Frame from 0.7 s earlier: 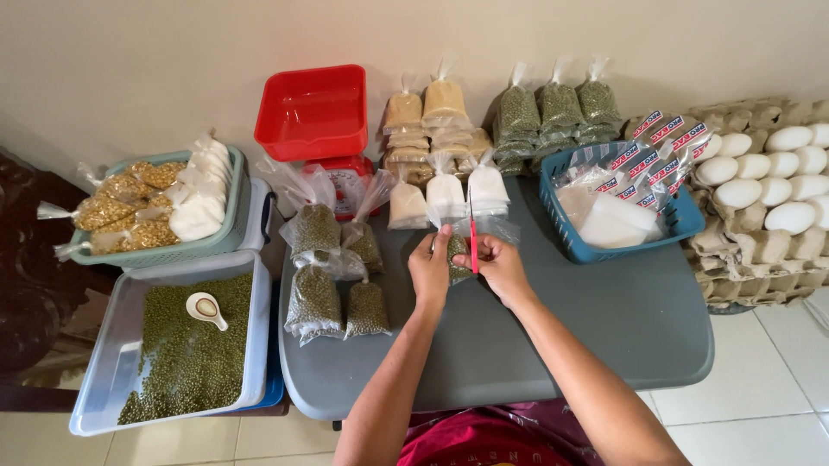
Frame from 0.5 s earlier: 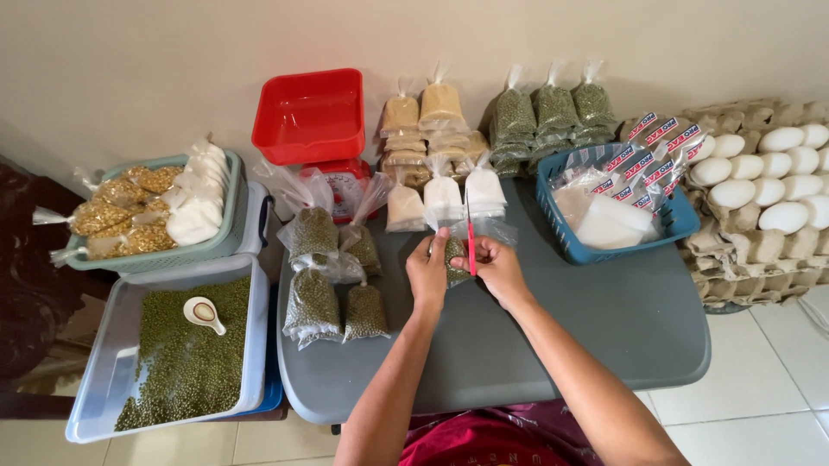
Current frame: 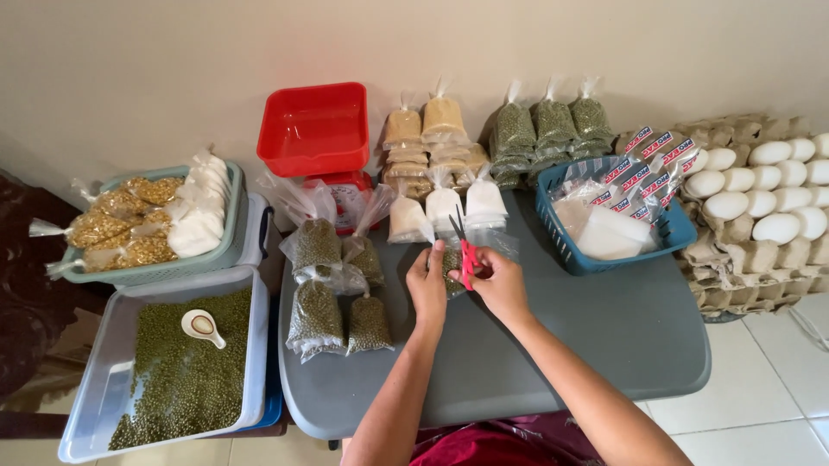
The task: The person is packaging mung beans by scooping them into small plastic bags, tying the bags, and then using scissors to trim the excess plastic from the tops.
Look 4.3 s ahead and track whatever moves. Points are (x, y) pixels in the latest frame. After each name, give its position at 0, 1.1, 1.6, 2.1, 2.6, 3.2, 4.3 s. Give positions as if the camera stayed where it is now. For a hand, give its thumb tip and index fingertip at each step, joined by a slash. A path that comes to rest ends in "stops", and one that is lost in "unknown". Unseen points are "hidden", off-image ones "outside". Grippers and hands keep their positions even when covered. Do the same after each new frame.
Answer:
red-handled scissors: (465, 250) (549, 77) (548, 79) (546, 81) (562, 87) (561, 92) (555, 91)
small bag of mung beans: (452, 267) (517, 111) (514, 112) (507, 106) (522, 115) (520, 115) (514, 111)
left hand: (439, 247)/(446, 258) (426, 242)/(457, 244) (501, 188)/(493, 165) (534, 134)/(529, 88) (538, 132)/(526, 93) (530, 135)/(526, 98) (512, 140)/(522, 103)
right hand: (450, 276)/(465, 261) (536, 103)/(540, 98) (533, 101)/(542, 97) (539, 110)/(545, 105) (540, 109)/(556, 108) (541, 116)/(554, 108) (531, 117)/(550, 110)

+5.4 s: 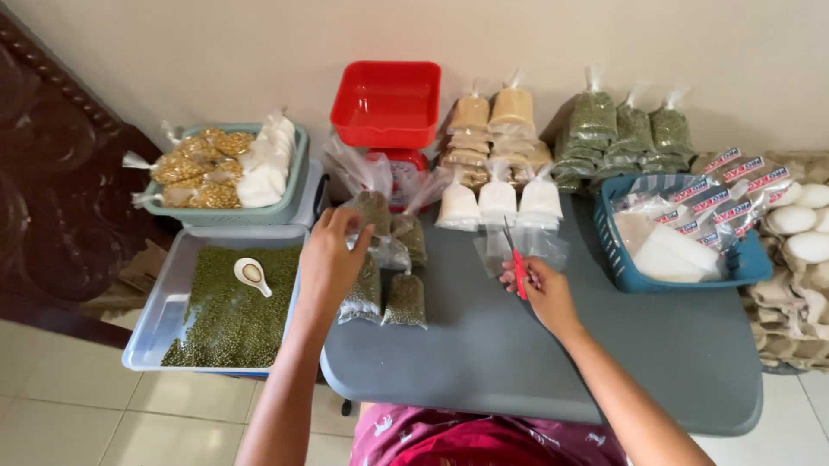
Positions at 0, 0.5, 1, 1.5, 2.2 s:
red-handled scissors: (517, 261) (513, 263) (517, 264) (556, 252) (537, 247)
small bag of mung beans: (370, 215) (366, 213) (397, 222) (521, 299) (517, 306)
left hand: (371, 229)/(359, 223) (383, 210)/(345, 208) (416, 234)/(383, 208) (538, 319)/(525, 280) (517, 272)/(515, 281)
right hand: (514, 274)/(508, 269) (502, 275)/(507, 273) (505, 276)/(507, 270) (519, 266)/(529, 260) (512, 255)/(521, 250)

